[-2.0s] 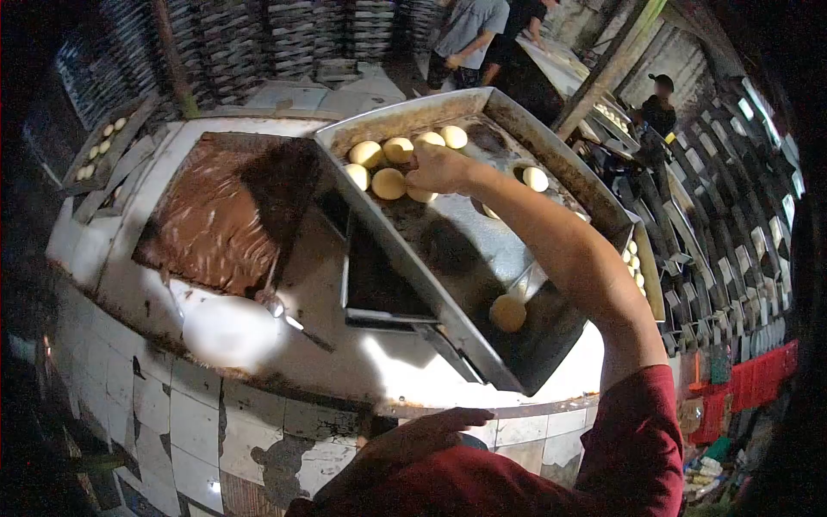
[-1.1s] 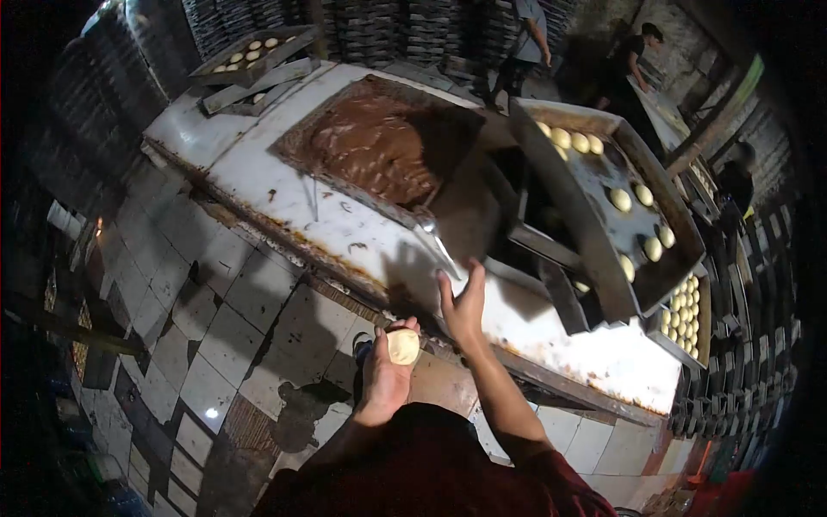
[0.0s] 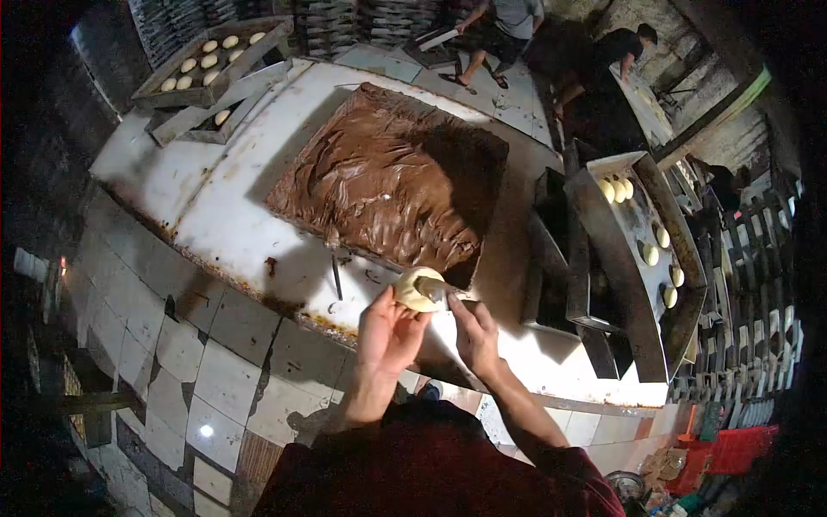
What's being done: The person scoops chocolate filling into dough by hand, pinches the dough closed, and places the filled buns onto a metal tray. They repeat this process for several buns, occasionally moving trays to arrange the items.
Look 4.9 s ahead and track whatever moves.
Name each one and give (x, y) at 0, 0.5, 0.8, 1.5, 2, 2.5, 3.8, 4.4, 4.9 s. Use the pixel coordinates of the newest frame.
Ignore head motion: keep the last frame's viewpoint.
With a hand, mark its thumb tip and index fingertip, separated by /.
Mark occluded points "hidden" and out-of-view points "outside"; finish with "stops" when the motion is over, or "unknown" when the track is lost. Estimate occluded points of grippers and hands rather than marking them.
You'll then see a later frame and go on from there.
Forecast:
metal spoon: (446, 293) (483, 315) stops
pale dough ball: (419, 290) (472, 377) (473, 414) (527, 469) (614, 449) (642, 438) (638, 280) stops
pale dough ball: (628, 187) (628, 187) (628, 187) (628, 187) (628, 187) (628, 187) (627, 188) (607, 397) (501, 432)
left hand: (388, 288)/(409, 280) (481, 387)/(470, 353) (472, 413)/(474, 396) (535, 485)/(538, 466) (626, 459)/(629, 450) (656, 440)/(661, 432) (636, 373)/(640, 365) (611, 415)/(609, 393) (495, 448)/(507, 427)
right hand: (460, 319)/(452, 299) (491, 351)/(481, 357) (498, 437)/(502, 421) (543, 484)/(549, 478) (628, 457)/(629, 451) (657, 437)/(656, 434) (639, 184)/(639, 179) (623, 437)/(626, 430) (525, 369)/(529, 360)

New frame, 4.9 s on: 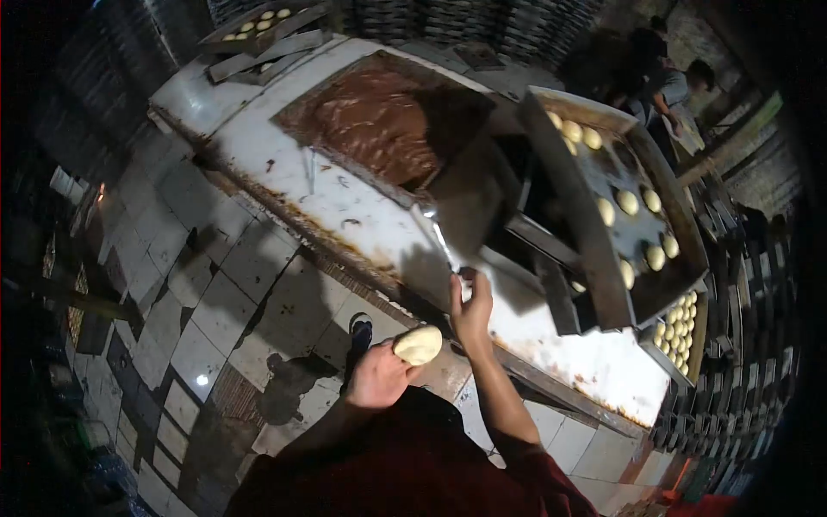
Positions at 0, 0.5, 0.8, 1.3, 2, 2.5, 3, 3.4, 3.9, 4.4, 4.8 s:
metal spoon: (439, 237) (400, 167) (417, 165) (412, 211) (432, 224) stops
pale dough ball: (417, 345) (398, 250) (359, 207) (349, 171) (375, 284) (405, 364) (493, 408) (594, 418) (592, 410) (553, 381) (591, 386)
left hand: (396, 346)/(420, 332) (388, 244)/(394, 234) (345, 187)/(359, 191) (317, 156)/(335, 148) (364, 283)/(380, 269) (393, 376)/(398, 353) (513, 440)/(523, 415) (614, 446)/(621, 435) (624, 441)/(631, 430) (588, 410)/(599, 397) (628, 405)/(637, 393)
right hand: (455, 277)/(463, 269) (399, 178)/(393, 161) (385, 167)/(383, 162) (411, 229)/(413, 201) (391, 304)/(396, 281) (407, 394)/(412, 375) (515, 438)/(524, 430) (614, 446)/(620, 439) (620, 437)/(626, 425) (589, 402)/(592, 397) (624, 404)/(636, 399)

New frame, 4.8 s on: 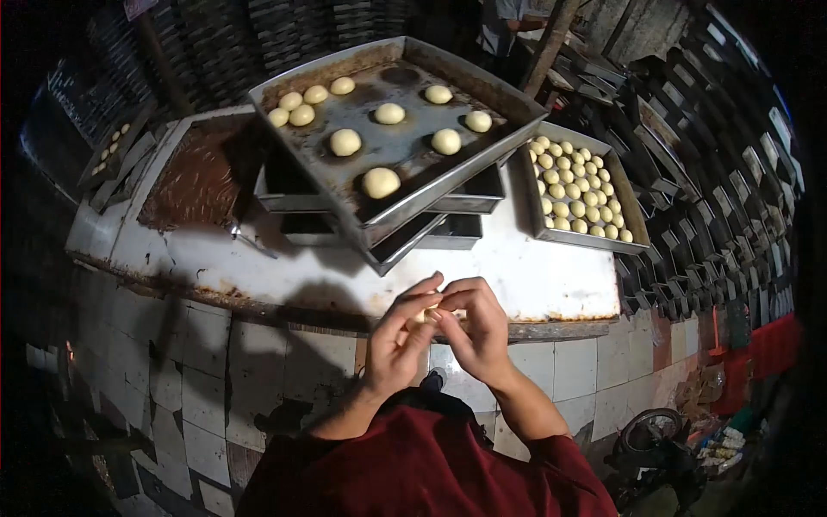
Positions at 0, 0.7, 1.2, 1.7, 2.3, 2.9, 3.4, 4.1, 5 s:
metal spoon: (251, 242) (251, 242) (251, 242) (251, 242) (251, 242) (210, 216) (199, 212) (238, 236) (250, 240)
pale dough ball: (430, 311) (411, 136) (402, 66) stops
pale dough ball: (342, 85) (342, 85) (342, 85) (296, 15) (259, 331) (198, 263) (183, 253) (172, 256) (192, 323)
left hand: (425, 316)/(438, 297) (427, 336)/(449, 291) (287, 278)/(312, 258) (237, 265)/(268, 246) (234, 329)/(247, 314) (184, 266)/(190, 252) (168, 250)/(177, 244) (158, 256)/(155, 242) (182, 325)/(188, 309)
right hand: (434, 317)/(443, 304) (470, 0)/outside (374, 34)/(385, 39) (288, 18)/(301, 8) (243, 276)/(250, 269) (191, 225)/(192, 219) (177, 209)/(183, 209) (232, 239)/(224, 221) (186, 334)/(184, 321)

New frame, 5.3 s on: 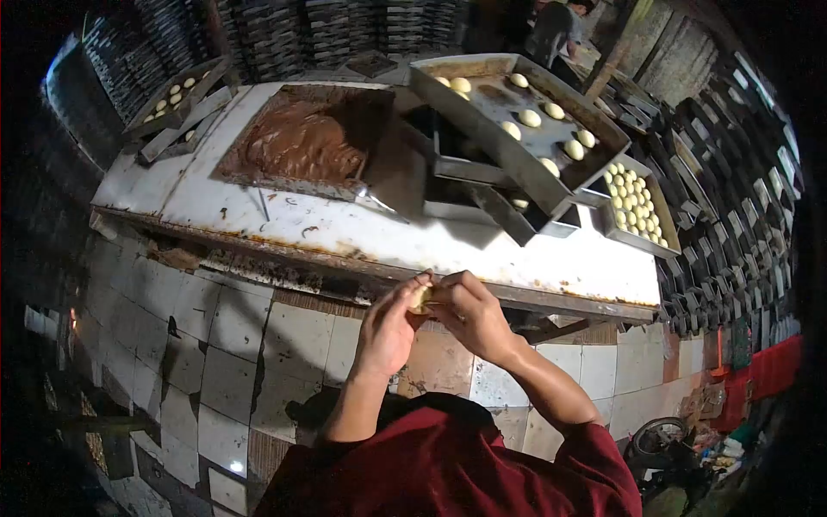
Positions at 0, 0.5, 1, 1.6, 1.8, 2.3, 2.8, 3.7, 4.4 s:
pale dough ball: (420, 297) (587, 339) (548, 290) (528, 252) (546, 247) (603, 271) (552, 229) (488, 84) (486, 72)
left hand: (412, 296)/(422, 278) (562, 336)/(566, 319) (527, 286)/(527, 278) (520, 247)/(518, 226) (523, 233)/(515, 222) (577, 265)/(566, 248) (530, 237)/(517, 221) (368, 148)/(368, 131) (448, 175)/(440, 176)
right hand: (434, 316)/(437, 300) (575, 351)/(580, 340) (545, 300)/(551, 291) (525, 257)/(527, 249) (541, 272)/(547, 265) (586, 284)/(595, 266) (540, 240)/(547, 227) (487, 92)/(495, 92) (453, 102)/(437, 80)

